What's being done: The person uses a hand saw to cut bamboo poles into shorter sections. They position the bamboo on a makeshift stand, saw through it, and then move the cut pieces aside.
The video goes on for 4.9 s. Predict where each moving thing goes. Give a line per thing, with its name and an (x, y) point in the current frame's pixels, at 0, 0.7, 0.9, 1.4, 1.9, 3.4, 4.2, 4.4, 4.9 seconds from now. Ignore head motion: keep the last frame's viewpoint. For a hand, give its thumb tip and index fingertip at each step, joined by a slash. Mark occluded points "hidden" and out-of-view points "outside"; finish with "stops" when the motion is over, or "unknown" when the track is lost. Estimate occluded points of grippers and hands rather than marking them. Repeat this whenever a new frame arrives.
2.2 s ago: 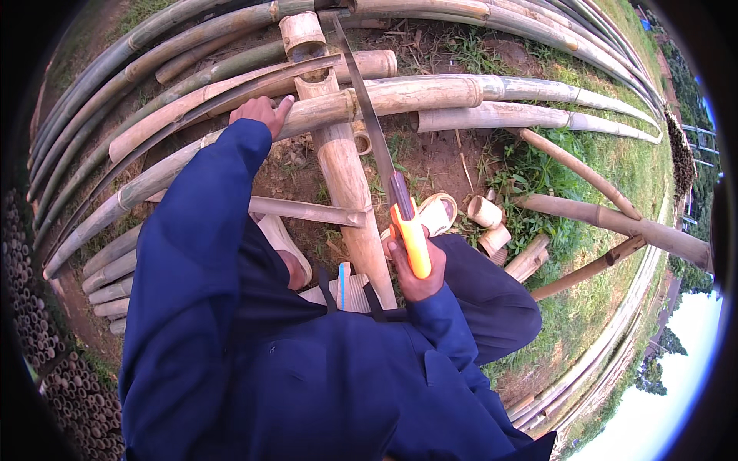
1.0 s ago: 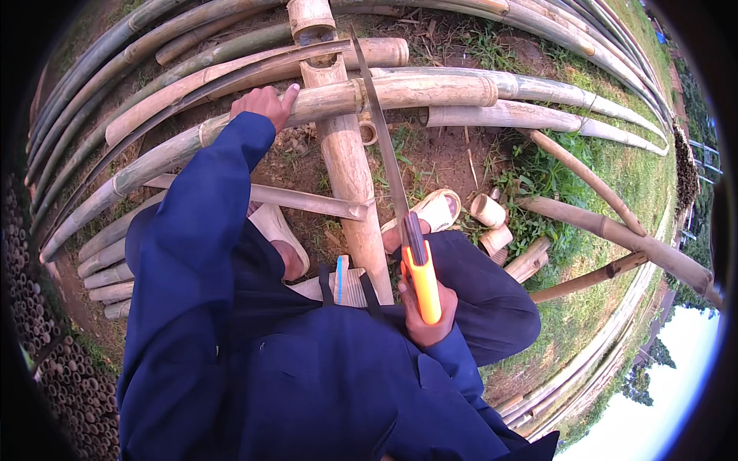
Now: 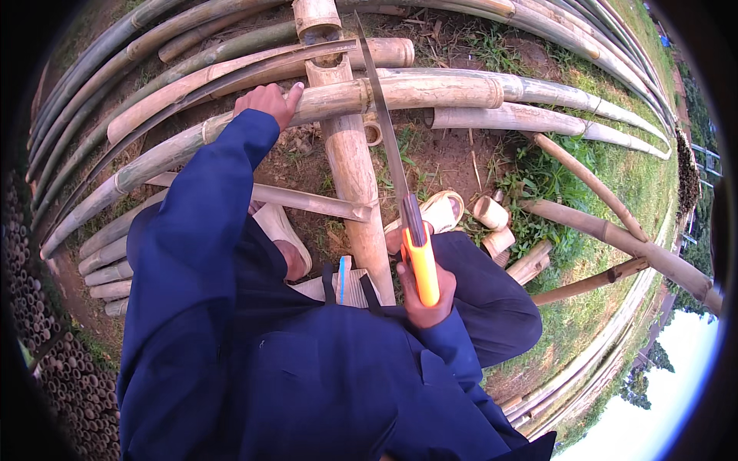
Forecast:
hand saw with orange handle: (406, 201) (400, 145) (412, 238) (386, 119) (409, 231) (401, 141) (401, 152) stops
long thin split bamboo strip: (202, 92) (202, 92) (202, 92) (202, 92) (202, 92) (202, 92) (194, 95) (192, 98) (156, 121)
left hand: (302, 87)/(273, 106) (299, 87)/(274, 99) (297, 89)/(270, 106) (307, 121)/(283, 91) (288, 132)/(278, 99) (294, 122)/(289, 92) (287, 63)/(274, 48) (284, 65)/(273, 52) (273, 62)/(255, 55)
right hand: (399, 270)/(402, 257) (390, 213)/(395, 214) (409, 302)/(416, 282) (383, 183)/(386, 179) (405, 285)/(411, 269) (390, 205)/(395, 215) (391, 218)/(396, 211) (392, 220)/(396, 212) (400, 217)/(401, 210)

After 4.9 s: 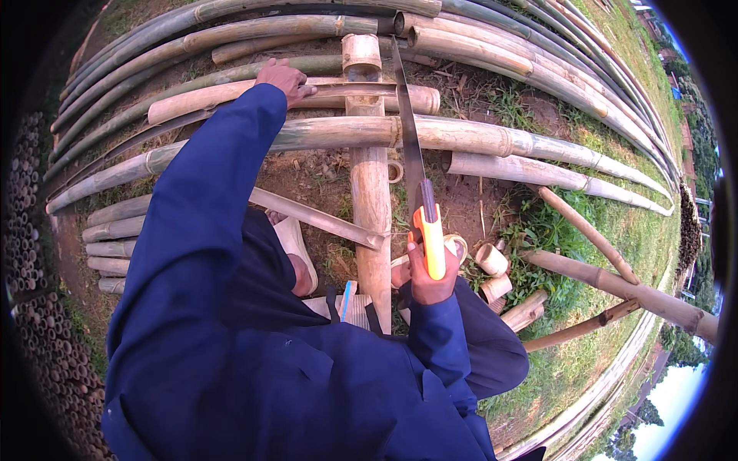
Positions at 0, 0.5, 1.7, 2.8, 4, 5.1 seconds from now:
hand saw with orange handle: (423, 190) (425, 183) (417, 187) (409, 189) (413, 263) (415, 253)
long bamboo pole: (321, 133) (321, 133) (336, 130) (340, 129) (336, 134) (334, 133)
long thin split bamboo strip: (202, 115) (194, 130) (226, 130) stops
left hand: (315, 90)/(300, 80) (327, 107)/(296, 109) (323, 149)/(318, 120) stops
right hand: (410, 247)/(411, 241) (417, 245)/(421, 244) (403, 247)/(405, 246) (394, 239)/(399, 242) (398, 312)/(408, 299) (403, 307)/(411, 298)

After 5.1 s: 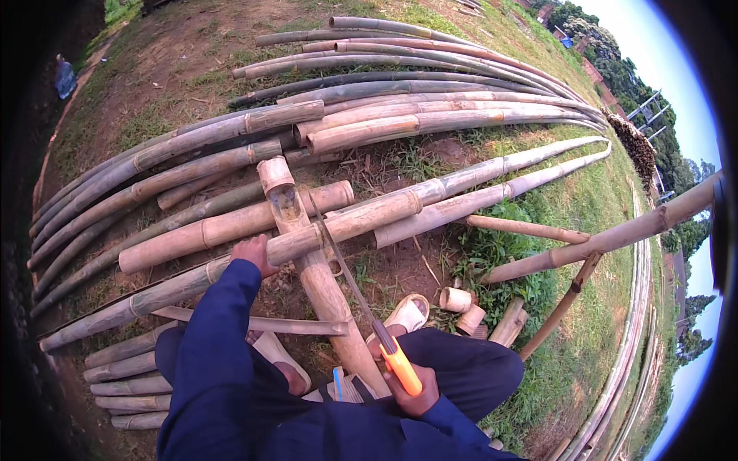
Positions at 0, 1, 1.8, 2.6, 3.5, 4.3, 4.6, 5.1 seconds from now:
hand saw with orange handle: (375, 323) (334, 238) (348, 270) (343, 271) (340, 251) (348, 287) (354, 283) (371, 311)
left hand: (277, 270)/(262, 243) (276, 239)/(260, 236) (265, 240)/(259, 248) (261, 237)/(254, 245) (262, 236)/(256, 243) (253, 236)/(248, 242) (260, 237)/(253, 247) (264, 236)/(255, 249)
right hand: (383, 369)/(387, 359) (337, 280)/(342, 277) (357, 319)/(363, 319) (348, 318)/(354, 317) (346, 295)/(351, 295) (353, 331)/(357, 327) (360, 332)/(365, 331) (378, 359)/(379, 347)

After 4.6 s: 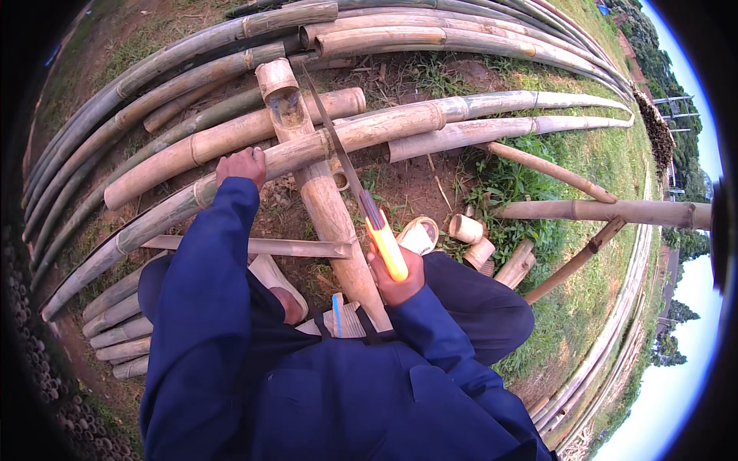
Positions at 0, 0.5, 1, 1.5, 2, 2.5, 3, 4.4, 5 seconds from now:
hand saw with orange handle: (364, 202) (382, 235) (383, 246) (389, 255) (396, 268) (356, 156) (389, 247) (377, 191) (364, 157)
long bamboo pole: (277, 160) (282, 159) (279, 160) (278, 160) (278, 161) (281, 156) (280, 141) (285, 157) (287, 155)
left hand: (257, 149)/(250, 160) (262, 148)/(252, 163) (259, 147)/(248, 161) (259, 146)/(247, 162) (259, 146)/(248, 163) (263, 141)/(251, 152) (264, 128)/(249, 138) (268, 139)/(255, 154) (269, 141)/(257, 151)
right hand: (368, 258)/(373, 257) (386, 291)/(389, 277) (388, 301)/(390, 286) (395, 314)/(397, 300) (402, 320)/(405, 306) (350, 207)/(359, 204) (391, 307)/(394, 301) (382, 243)/(383, 241) (367, 207)/(370, 211)

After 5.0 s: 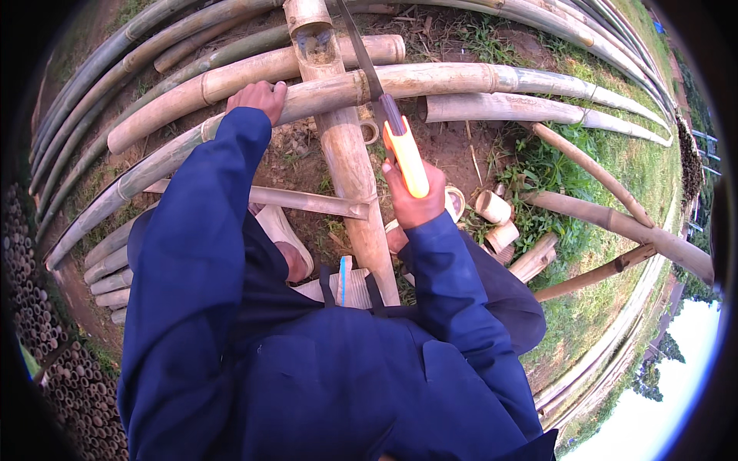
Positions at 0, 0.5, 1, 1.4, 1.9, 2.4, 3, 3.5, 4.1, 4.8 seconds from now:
hand saw with orange handle: (389, 109) (394, 132) (400, 161) (414, 233) (408, 207) (404, 185) (415, 226) (411, 204) (415, 233) (391, 138)
right hand: (386, 167)/(389, 172) (390, 193)/(396, 203) (400, 222)/(400, 222) (415, 297)/(418, 274) (409, 273)/(411, 252) (401, 251)/(404, 240) (416, 289)/(420, 267) (413, 269)/(413, 250) (414, 296)/(418, 270) (391, 200)/(394, 197)

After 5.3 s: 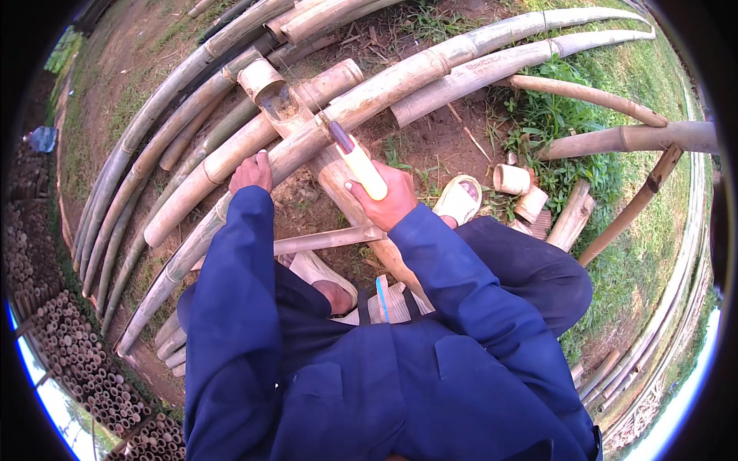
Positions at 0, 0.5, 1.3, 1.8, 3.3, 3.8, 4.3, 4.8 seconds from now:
hand saw with orange handle: (339, 135) (402, 227) (354, 130) (375, 152) (426, 242) (427, 235) (411, 209) (395, 184)
long bamboo pole: (283, 159) (284, 162) (296, 152) stops
left hand: (260, 149)/(255, 164) (263, 151)/(257, 166) (271, 144)/(266, 160) (273, 142)/(269, 160) (264, 150)/(262, 166) stops
right hand: (350, 186)/(357, 174) (419, 280)/(417, 259) (371, 184)/(379, 187) (393, 209)/(400, 213) (444, 300)/(439, 278) (444, 297)/(441, 282) (429, 270)/(429, 259) (408, 246)/(409, 239)

